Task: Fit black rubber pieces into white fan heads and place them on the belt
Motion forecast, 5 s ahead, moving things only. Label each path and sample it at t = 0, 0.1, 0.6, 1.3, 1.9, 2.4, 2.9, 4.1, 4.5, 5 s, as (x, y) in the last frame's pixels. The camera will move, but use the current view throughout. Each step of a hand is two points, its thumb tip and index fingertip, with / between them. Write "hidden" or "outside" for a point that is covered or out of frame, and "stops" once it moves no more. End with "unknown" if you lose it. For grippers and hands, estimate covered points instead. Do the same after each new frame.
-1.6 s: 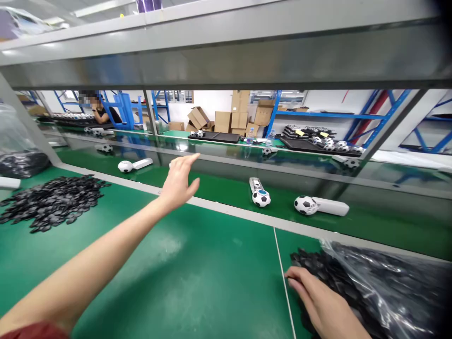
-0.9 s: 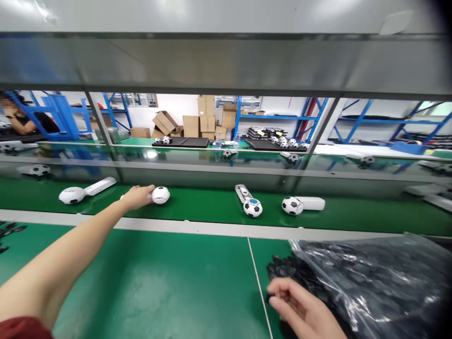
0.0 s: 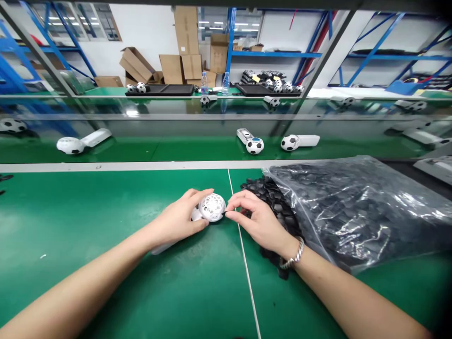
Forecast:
black rubber pentagon piece: (225, 214) (219, 219) (214, 218) (212, 221) (202, 219) (201, 218) (201, 217) (199, 217) hidden hidden
black rubber pentagon piece: hidden hidden hidden (251, 193) (237, 199) (218, 222) (218, 221) (216, 221) (207, 227) (200, 227)
black rubber pentagon piece: hidden hidden hidden hidden hidden hidden hidden hidden (240, 190) (216, 230)
left hand: (204, 218)/(213, 190) (207, 221)/(215, 192) (215, 221)/(215, 192) (202, 219)/(212, 198) (198, 208)/(219, 197) (215, 231)/(218, 196) (220, 226)/(218, 197) (220, 230)/(219, 200) (216, 233)/(223, 205) (215, 234)/(226, 210)
right hand: (229, 213)/(227, 214) (224, 219)/(223, 219) (219, 218)/(221, 207) (251, 191)/(250, 196) (240, 203)/(236, 202) (223, 225)/(222, 225) (222, 222)/(224, 223) (239, 193)/(237, 192) (241, 194)/(236, 192) (219, 227)/(217, 230)

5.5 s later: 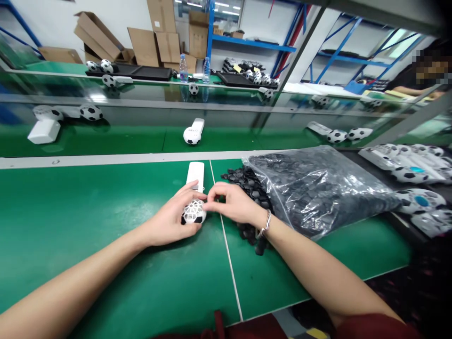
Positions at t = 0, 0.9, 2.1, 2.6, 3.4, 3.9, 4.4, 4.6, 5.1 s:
white soccer-ball handheld fan: (194, 203) (181, 196) (183, 203) (182, 203) (195, 126) (232, 135) stops
white soccer-ball handheld fan: (194, 133) (194, 133) (194, 133) (194, 133) (265, 130) (259, 130) (204, 207) (182, 193) (197, 200)
black rubber pentagon piece: (199, 219) (176, 212) (173, 215) hidden hidden hidden hidden hidden hidden
black rubber pentagon piece: hidden (215, 187) (191, 212) (191, 212) (194, 142) hidden hidden hidden hidden
left hand: (196, 221)/(207, 202) (179, 217)/(194, 192) (182, 220)/(196, 200) (191, 214)/(197, 199) (199, 140)/(193, 127) (222, 154)/(228, 122) (198, 217)/(198, 182) (188, 211)/(180, 185) (197, 213)/(195, 185)
right hand: (206, 202)/(212, 201) (215, 187)/(214, 191) (195, 211)/(193, 213) (193, 209)/(195, 211) (265, 128)/(274, 124) (260, 148)/(256, 132) (216, 227)/(202, 182) (226, 185)/(224, 176) (221, 192)/(220, 193)

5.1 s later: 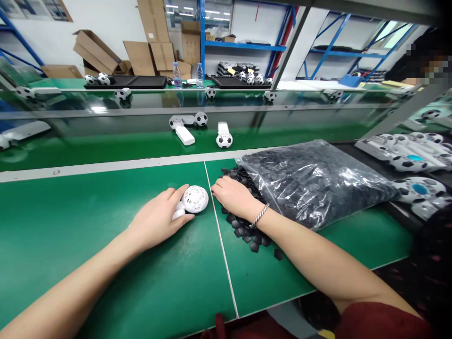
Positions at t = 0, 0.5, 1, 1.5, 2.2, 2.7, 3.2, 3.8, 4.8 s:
black rubber pentagon piece: (213, 192) (205, 201) (198, 212) (196, 212) (197, 215) (185, 211) (183, 212) (184, 213) (184, 219)
black rubber pentagon piece: hidden hidden hidden hidden (224, 181) (206, 204) (198, 212) (197, 213) (200, 217)
left hand: (191, 214)/(189, 187) (194, 217)/(195, 187) (197, 215)/(196, 189) (199, 216)/(196, 192) (187, 215)/(196, 191) (178, 206)/(201, 190) (204, 219)/(198, 189) (203, 217)/(197, 191) (203, 220)/(200, 194)
right hand: (215, 193)/(215, 194) (209, 201)/(206, 201) (199, 214)/(202, 216) (200, 212)/(200, 200) (226, 183)/(226, 184) (209, 205)/(204, 207) (202, 210)/(203, 212) (198, 212)/(205, 212) (205, 197)/(209, 190)

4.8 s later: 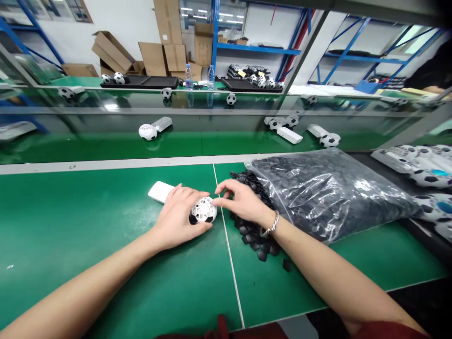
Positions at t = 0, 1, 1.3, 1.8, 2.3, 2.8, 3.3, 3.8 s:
white soccer-ball handheld fan: (197, 208) (198, 204) (197, 203) (196, 203) (196, 201) (199, 200) (197, 199) (188, 195)
black rubber pentagon piece: (209, 219) (193, 219) (193, 220) (193, 218) (194, 218) (190, 220) hidden hidden
black rubber pentagon piece: hidden (214, 206) (212, 213) (208, 215) (207, 216) (205, 218) (198, 217) (175, 206)
black rubber pentagon piece: hidden hidden hidden hidden hidden hidden (223, 193) (197, 202)
left hand: (212, 222)/(210, 196) (198, 224)/(213, 203) (203, 224)/(213, 202) (207, 219)/(213, 202) (208, 220)/(212, 204) (206, 222)/(212, 207) (197, 221)/(203, 201) (185, 212)/(195, 190)
right hand: (215, 200)/(219, 193) (218, 208)/(214, 208) (216, 213)/(212, 214) (208, 214)/(212, 214) (208, 216)/(212, 215) (223, 190)/(225, 192) (226, 194)/(224, 194) (200, 204)/(198, 205)

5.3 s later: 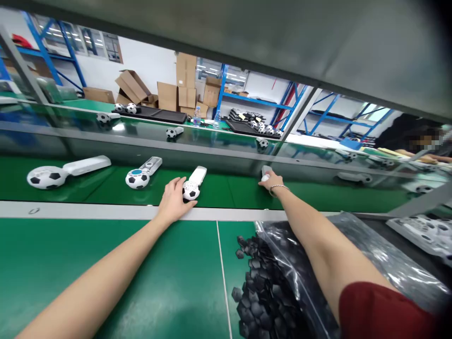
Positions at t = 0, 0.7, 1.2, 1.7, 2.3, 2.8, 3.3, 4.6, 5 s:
white soccer-ball handheld fan: (193, 186) (396, 281) stops
white soccer-ball handheld fan: (266, 175) (212, 323) outside outside outside outside outside outside outside
black rubber pentagon piece: hidden hidden (232, 287) (230, 330) outside outside outside (183, 326) (182, 324)
left hand: (193, 200)/(185, 178) (192, 318)/(201, 255) outside/(209, 276) outside/(212, 274) outside/(214, 279) outside/(214, 280) outside/(215, 282) outside/(208, 276) outside/(208, 282)
right hand: (257, 182)/(263, 175) (261, 289)/(251, 259) (235, 295)/(235, 295) (237, 333)/(233, 330) outside outside/(223, 337) (221, 328)/(218, 293) (215, 338)/outside (212, 333)/(209, 301)

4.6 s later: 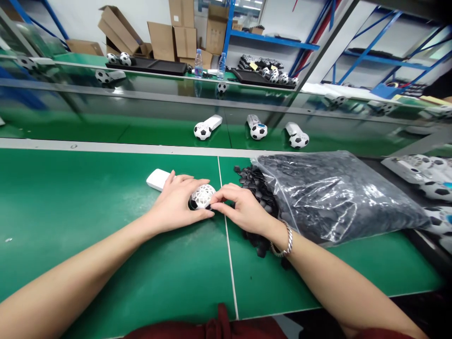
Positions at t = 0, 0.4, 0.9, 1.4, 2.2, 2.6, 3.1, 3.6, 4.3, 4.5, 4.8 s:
black rubber pentagon piece: (210, 207) (209, 206) (207, 212) (196, 214) (195, 212) (195, 212) (196, 213) hidden hidden hidden hidden
black rubber pentagon piece: hidden hidden hidden (236, 200) (210, 213) (209, 213) (211, 213) (210, 213) (206, 210) (195, 210) (190, 207)
black rubber pentagon piece: hidden hidden hidden hidden hidden hidden hidden hidden (227, 206) (228, 201) (214, 206)
left hand: (213, 213)/(209, 183) (211, 210)/(209, 186) (209, 218)/(213, 190) (203, 220)/(221, 197) (214, 220)/(219, 195) (213, 219)/(220, 199) (210, 216)/(220, 194) (210, 216)/(219, 197) (211, 218)/(207, 189) (203, 216)/(212, 194) (206, 217)/(207, 190)
right hand: (213, 205)/(212, 208) (212, 206)/(210, 192) (240, 191)/(240, 194) (238, 201)/(238, 200) (215, 213)/(211, 215) (213, 212)/(208, 214) (213, 214)/(216, 210) (210, 214)/(218, 210) (228, 210)/(228, 210) (232, 204)/(232, 208) (217, 206)/(215, 208)

